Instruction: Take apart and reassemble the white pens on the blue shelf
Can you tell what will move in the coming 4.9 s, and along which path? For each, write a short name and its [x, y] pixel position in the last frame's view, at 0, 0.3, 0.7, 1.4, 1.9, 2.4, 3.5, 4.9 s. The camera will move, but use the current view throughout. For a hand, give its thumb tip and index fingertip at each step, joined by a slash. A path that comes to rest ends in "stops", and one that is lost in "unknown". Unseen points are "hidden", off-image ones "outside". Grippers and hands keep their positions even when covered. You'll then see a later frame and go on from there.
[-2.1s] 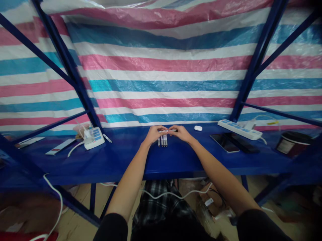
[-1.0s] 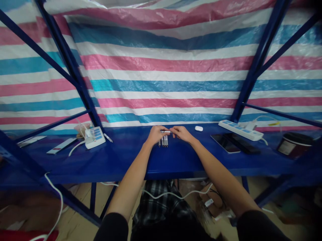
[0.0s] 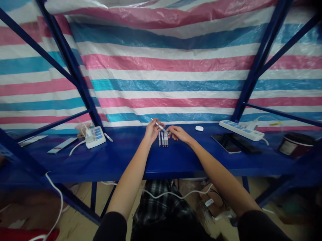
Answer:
white pen: [160, 127] [152, 135] [151, 134] [156, 141] stops
white pen: [167, 139] [167, 139] [167, 139] [167, 139] [167, 138] [173, 136] [167, 131] [166, 131]
left hand: [155, 117]/[159, 121] [144, 121]/[145, 127] [150, 120]/[153, 126] [155, 132]/[156, 132] [156, 131]/[156, 132] [155, 126]/[155, 126] [169, 131]/[170, 132] [168, 132]/[170, 130]
right hand: [168, 128]/[167, 132] [169, 126]/[167, 132] [169, 129]/[168, 134] [166, 137]/[170, 140] [167, 138]/[173, 140] [171, 135]/[175, 138] [171, 128]/[172, 133] [171, 130]/[171, 128]

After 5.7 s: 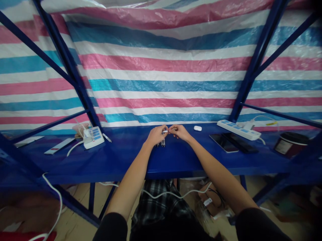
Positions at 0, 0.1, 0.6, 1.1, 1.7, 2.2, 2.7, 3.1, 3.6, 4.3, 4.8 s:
white pen: [165, 131] [165, 131] [165, 132] [163, 131] [161, 130] [162, 131] [159, 128] [160, 129] [161, 130] stops
left hand: [168, 133]/[169, 131] [168, 133]/[169, 130] [168, 132]/[168, 131] [165, 132]/[167, 131] [163, 131]/[164, 130] [166, 130]/[166, 131] [161, 130]/[164, 126] [162, 131]/[165, 128] [164, 131]/[166, 128] [167, 132]/[168, 130] [167, 129]/[168, 133]
right hand: [168, 131]/[169, 131] [168, 131]/[169, 130] [169, 131]/[169, 130] [171, 132]/[170, 130] [175, 129]/[175, 127] [169, 130]/[170, 130] [174, 127]/[176, 127] [174, 127]/[176, 127] [172, 129]/[174, 128] [170, 130]/[171, 130] [171, 128]/[172, 127]

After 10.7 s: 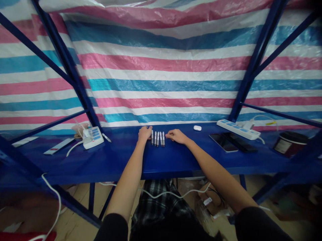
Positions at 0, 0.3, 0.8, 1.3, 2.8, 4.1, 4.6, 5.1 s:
white pen: [164, 139] [164, 139] [166, 139] [170, 139] [165, 129] [163, 130] [160, 130] [160, 130]
right hand: [165, 135]/[168, 139] [163, 136]/[168, 140] [166, 137]/[172, 140] [168, 137]/[174, 141] [169, 129]/[170, 128] [171, 130]/[171, 128] [174, 129]/[173, 127] [176, 129]/[175, 126]

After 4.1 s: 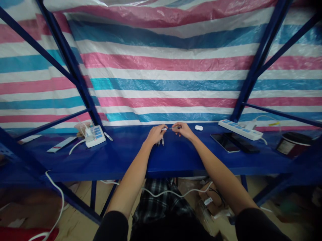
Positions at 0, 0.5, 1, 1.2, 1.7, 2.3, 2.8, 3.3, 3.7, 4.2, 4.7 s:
right hand: [172, 130]/[172, 128] [175, 129]/[174, 127] [177, 129]/[176, 126] [178, 128]/[177, 125] [179, 126]/[178, 125] [172, 127]/[173, 129] [175, 127]/[175, 127] [174, 127]/[176, 126] [173, 128]/[174, 128] [171, 130]/[171, 130] [176, 122]/[175, 124]

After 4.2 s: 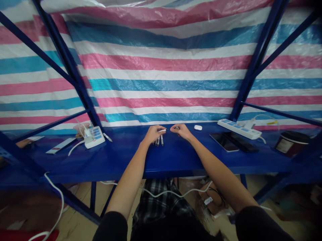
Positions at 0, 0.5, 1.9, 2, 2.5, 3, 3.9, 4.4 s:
white pen: [162, 131] [160, 130] [163, 131] [163, 131] [163, 131] [164, 131] [164, 132] [163, 123]
left hand: [166, 132]/[167, 130] [164, 130]/[165, 129] [167, 132]/[167, 130] [167, 132]/[167, 131] [167, 132]/[167, 133] [167, 133]/[167, 131] [168, 134]/[168, 132] [164, 123]/[161, 117]
right hand: [170, 130]/[171, 130] [175, 122]/[174, 124] [170, 132]/[170, 130] [169, 133]/[169, 130] [168, 131]/[168, 132] [168, 131]/[168, 134] [168, 132]/[169, 134] [168, 128]/[169, 130]

